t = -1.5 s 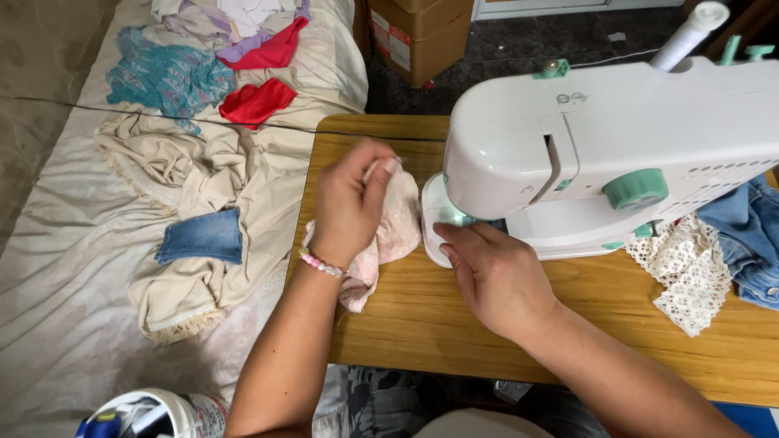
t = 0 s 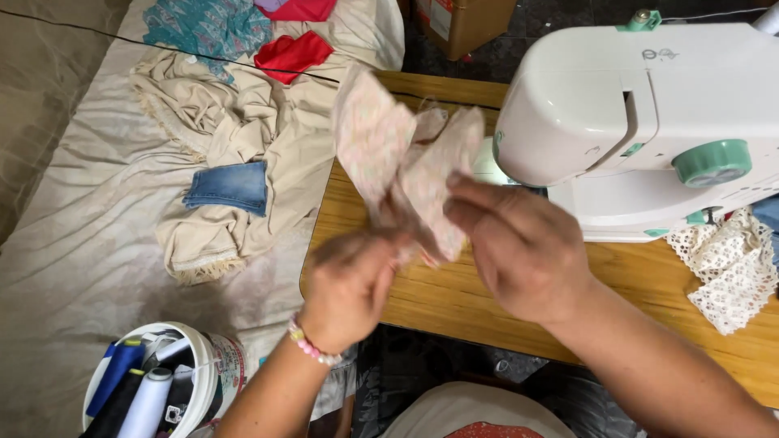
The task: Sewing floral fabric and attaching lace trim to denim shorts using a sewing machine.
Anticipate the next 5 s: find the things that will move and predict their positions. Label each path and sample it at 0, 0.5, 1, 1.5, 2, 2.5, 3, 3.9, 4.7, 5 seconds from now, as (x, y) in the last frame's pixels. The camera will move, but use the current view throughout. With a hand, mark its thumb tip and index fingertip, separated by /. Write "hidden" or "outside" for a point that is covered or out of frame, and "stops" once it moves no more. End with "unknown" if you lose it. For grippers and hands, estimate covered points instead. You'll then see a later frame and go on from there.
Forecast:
pink floral fabric: (408, 170) (397, 182) (408, 184) (404, 181) (405, 180) (405, 180) (405, 193) (423, 193) (417, 202) (417, 198)
left hand: (389, 253)/(409, 242) (506, 300)/(486, 247) (462, 257)/(478, 257) (472, 258)/(470, 260) (450, 261)/(466, 246) (465, 253)/(475, 230) (469, 248)/(492, 236) (490, 256)/(499, 253) (499, 253)/(503, 255) (499, 255)/(494, 246)
right hand: (460, 212)/(459, 210) (494, 256)/(492, 258) (521, 231)/(510, 236) (489, 260)/(480, 248) (484, 279)/(482, 244) (494, 252)/(492, 250) (490, 253)/(484, 252) (530, 260)/(530, 261) (513, 255)/(511, 244) (511, 254)/(511, 247)

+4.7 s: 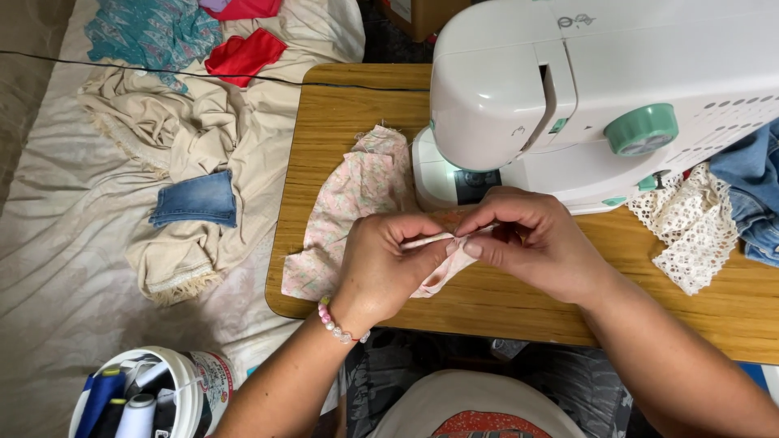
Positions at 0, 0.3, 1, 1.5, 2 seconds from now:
right hand: (462, 248)/(459, 236) (461, 246)/(460, 239) (470, 241)/(465, 237) (474, 241)/(463, 244) (481, 237)/(471, 235)

